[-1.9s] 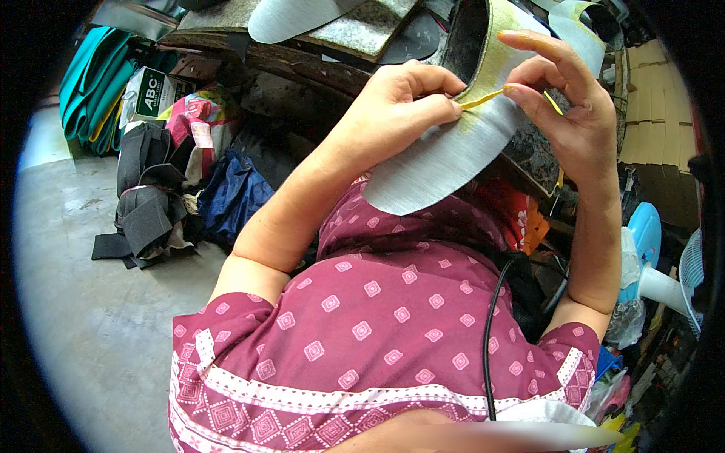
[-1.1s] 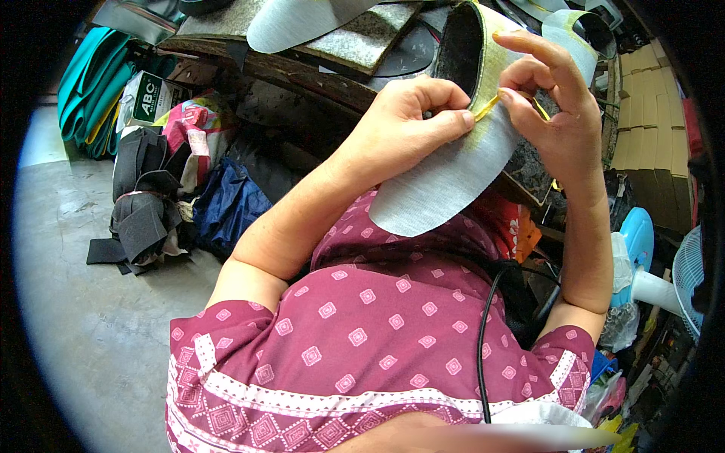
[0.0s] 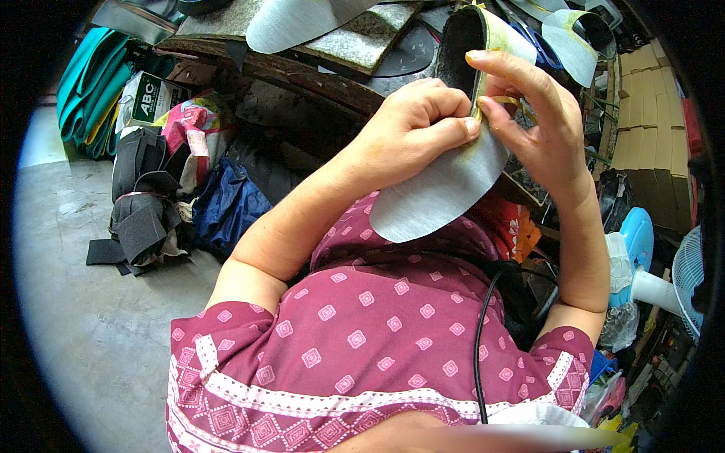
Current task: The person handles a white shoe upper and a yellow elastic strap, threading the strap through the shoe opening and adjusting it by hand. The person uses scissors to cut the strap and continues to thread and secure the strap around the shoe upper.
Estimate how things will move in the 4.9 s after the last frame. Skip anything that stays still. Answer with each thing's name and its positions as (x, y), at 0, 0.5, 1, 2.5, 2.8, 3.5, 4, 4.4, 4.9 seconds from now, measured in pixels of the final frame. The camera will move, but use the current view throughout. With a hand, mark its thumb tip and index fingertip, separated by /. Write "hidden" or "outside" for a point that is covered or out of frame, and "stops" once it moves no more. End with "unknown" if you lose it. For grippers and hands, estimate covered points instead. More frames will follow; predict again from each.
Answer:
white shoe upper: (464, 147) (455, 145) (461, 139) (486, 144) (487, 147) (478, 161) (476, 151) (479, 150) (483, 156)
yellow elastic strap: (483, 105) (475, 104) (482, 112) (517, 115) (515, 107) (514, 104) (517, 97) (512, 130) (523, 107)
left hand: (476, 128)/(461, 134) (476, 119)/(443, 130) (472, 131)/(466, 117) (496, 130)/(488, 122) (491, 135)/(482, 126) (489, 139)/(481, 124) (486, 135)/(474, 121) (477, 146)/(477, 123) (475, 148)/(494, 106)
right hand: (487, 99)/(473, 44) (481, 99)/(468, 38) (496, 107)/(486, 38) (542, 102)/(506, 26) (534, 98)/(490, 27) (520, 97)/(474, 33) (507, 114)/(502, 35) (533, 141)/(519, 74) (539, 101)/(531, 39)

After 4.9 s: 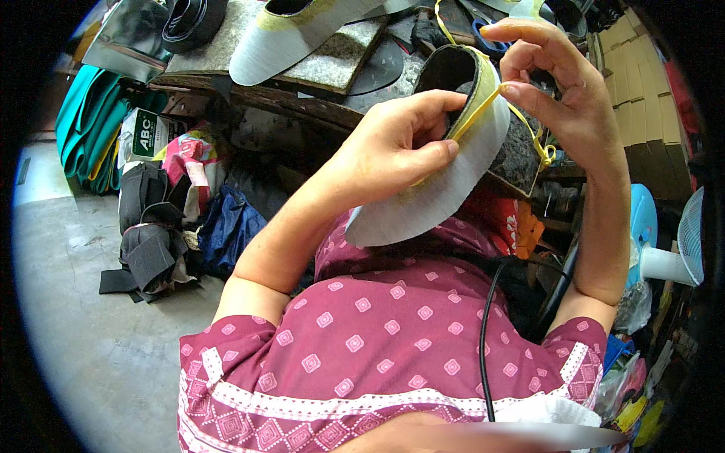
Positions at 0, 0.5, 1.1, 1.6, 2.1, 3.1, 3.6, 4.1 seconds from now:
white shoe upper: (460, 156) (457, 156) (442, 155) (445, 154) (448, 151) (444, 150) (455, 156) (417, 156)
yellow elastic strap: (489, 102) (479, 94) (467, 105) (467, 138) (465, 121) (510, 138) (534, 161) (483, 139)
left hand: (450, 150)/(465, 106) (457, 156)/(464, 100) (451, 123)/(448, 116) (453, 145)/(455, 112) (455, 137)/(460, 97) (442, 137)/(447, 98) (445, 142)/(445, 98) (473, 151)/(478, 126)
right hand: (503, 93)/(484, 33) (488, 88)/(466, 21) (475, 104)/(458, 31) (476, 111)/(471, 88) (478, 105)/(478, 41) (556, 121)/(571, 79) (561, 146)/(576, 107) (526, 133)/(524, 76)

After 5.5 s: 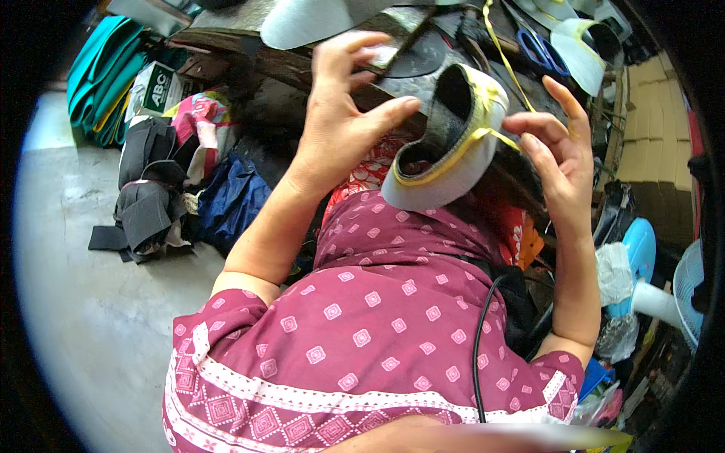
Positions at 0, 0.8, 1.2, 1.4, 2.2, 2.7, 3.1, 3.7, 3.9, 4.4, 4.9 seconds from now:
white shoe upper: (453, 145) (453, 145) (453, 145) (453, 145) (453, 145) (453, 145) (453, 145) (453, 145) (453, 145) (453, 145) (472, 137)
yellow elastic strap: (504, 138) (504, 138) (504, 138) (504, 138) (504, 138) (504, 138) (504, 138) (504, 138) (504, 138) (504, 138) (517, 153)
left hand: (405, 88)/(388, 46) (414, 51)/(476, 78) (357, 29)/(430, 36) (356, 28)/(438, 36) (397, 44)/(449, 47) (439, 100)/(419, 26) (484, 107)/(484, 77) (370, 74)/(356, 52) (427, 95)/(417, 34) (477, 93)/(472, 86) (459, 168)/(460, 123)
right hand: (528, 136)/(544, 79) (499, 106)/(553, 23) (530, 71)/(563, 8) (491, 82)/outside (499, 88)/(517, 36) (518, 69)/(537, 16) (495, 89)/(513, 8) (520, 87)/(540, 18) (508, 91)/(534, 16) (513, 90)/(536, 19) (516, 156)/(518, 132)

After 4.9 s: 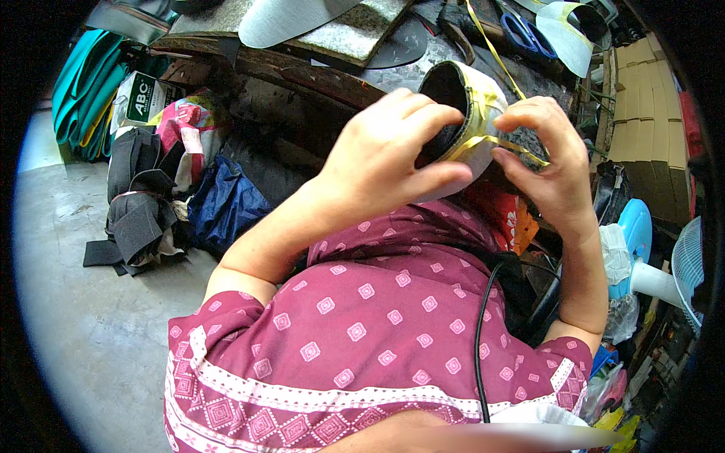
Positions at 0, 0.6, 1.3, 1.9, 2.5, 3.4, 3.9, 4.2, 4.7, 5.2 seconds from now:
white shoe upper: (462, 130) (456, 134) (458, 145) (458, 137) (461, 141) (408, 102) (429, 99) (427, 98) (429, 101) (432, 104)
yellow elastic strap: (510, 145) (500, 103) (499, 95) (507, 91) (490, 89) (531, 137) (513, 127) (508, 134) stops
blue-handled scissors: (521, 31) (521, 31) (521, 31) (521, 31) (521, 31) (521, 31) (518, 23) (577, 43) (523, 147) (514, 137)
left hand: (450, 163)/(449, 117) (469, 113)/(467, 77) (477, 125)/(477, 84) (469, 102)/(469, 94) (480, 111)/(486, 93) (392, 69)/(405, 54) (441, 45)/(445, 47) (438, 41)/(439, 50) (442, 39)/(441, 46) (437, 47)/(436, 53)
right hand: (508, 147)/(509, 123) (516, 112)/(517, 58) (505, 97)/(510, 52) (513, 84)/(536, 40) (496, 96)/(522, 29) (567, 46)/(561, 24) (533, 41)/(529, 2) (594, 88)/(599, 31) (525, 208)/(567, 89) (514, 200)/(557, 87)

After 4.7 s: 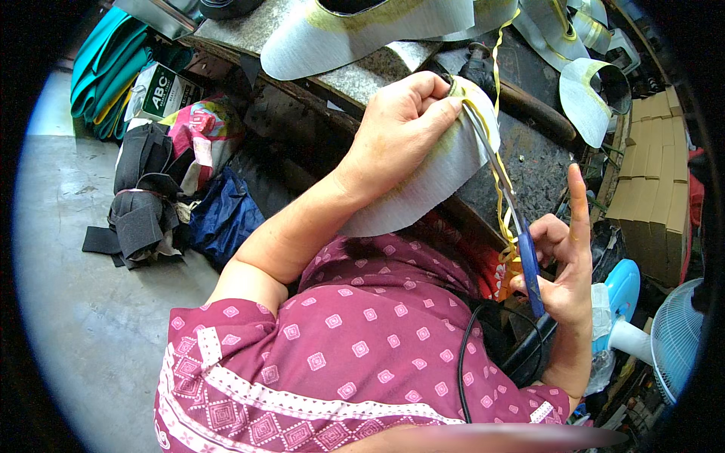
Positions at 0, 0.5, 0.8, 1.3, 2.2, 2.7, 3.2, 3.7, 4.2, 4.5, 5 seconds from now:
white shoe upper: (436, 164) (438, 165) (438, 167) (438, 172) (437, 180) (449, 166) (436, 165) (414, 176) (198, 36) outside outside
yellow elastic strap: (503, 210) (504, 209) (505, 195) (506, 187) (495, 198) (500, 178) (500, 178) (500, 178) (500, 178) (500, 178) (501, 151)
blue-handled scissors: (517, 221) (511, 209) (508, 202) (511, 191) (516, 172) (538, 157) (566, 85) (565, 77) (573, 92) stops
left hand: (460, 104)/(457, 108) (454, 108)/(452, 113) (466, 108)/(457, 118) (472, 102)/(468, 115) (478, 118)/(483, 122) (475, 107)/(476, 121) (455, 115)/(448, 134) (427, 118)/(429, 139) outside/(184, 21) unknown
right hand: (507, 276)/(572, 166) (500, 265)/(562, 163) (499, 258)/(563, 163) (509, 236)/(549, 162) (501, 227)/(546, 138) (531, 186)/(571, 120) (570, 95)/(581, 54) (571, 94)/(579, 67) (500, 134)/(507, 94) (509, 129)/(527, 95) (505, 129)/(522, 92)

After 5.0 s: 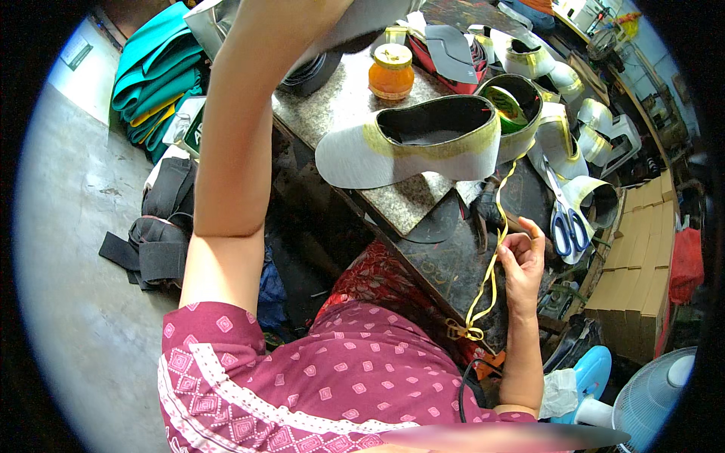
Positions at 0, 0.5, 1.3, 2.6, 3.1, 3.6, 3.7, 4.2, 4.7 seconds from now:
white shoe upper: (368, 20) (463, 43) hidden hidden hidden hidden hidden (441, 73) (441, 73)
yellow elastic strap: (489, 283) (488, 291) (492, 333) (543, 397) (477, 319) (482, 338) (475, 360) (419, 409) (435, 391)
left hand: outside (454, 31)/(460, 24) (510, 236)/(533, 231) (533, 370)/(553, 373) (391, 228)/(388, 225) (426, 282)/(450, 260) (462, 332)/(495, 311) (470, 306)/(465, 295) (502, 146)/(473, 118)
right hand: (499, 248)/(520, 217) (499, 244)/(520, 215) (519, 258)/(547, 229) unknown

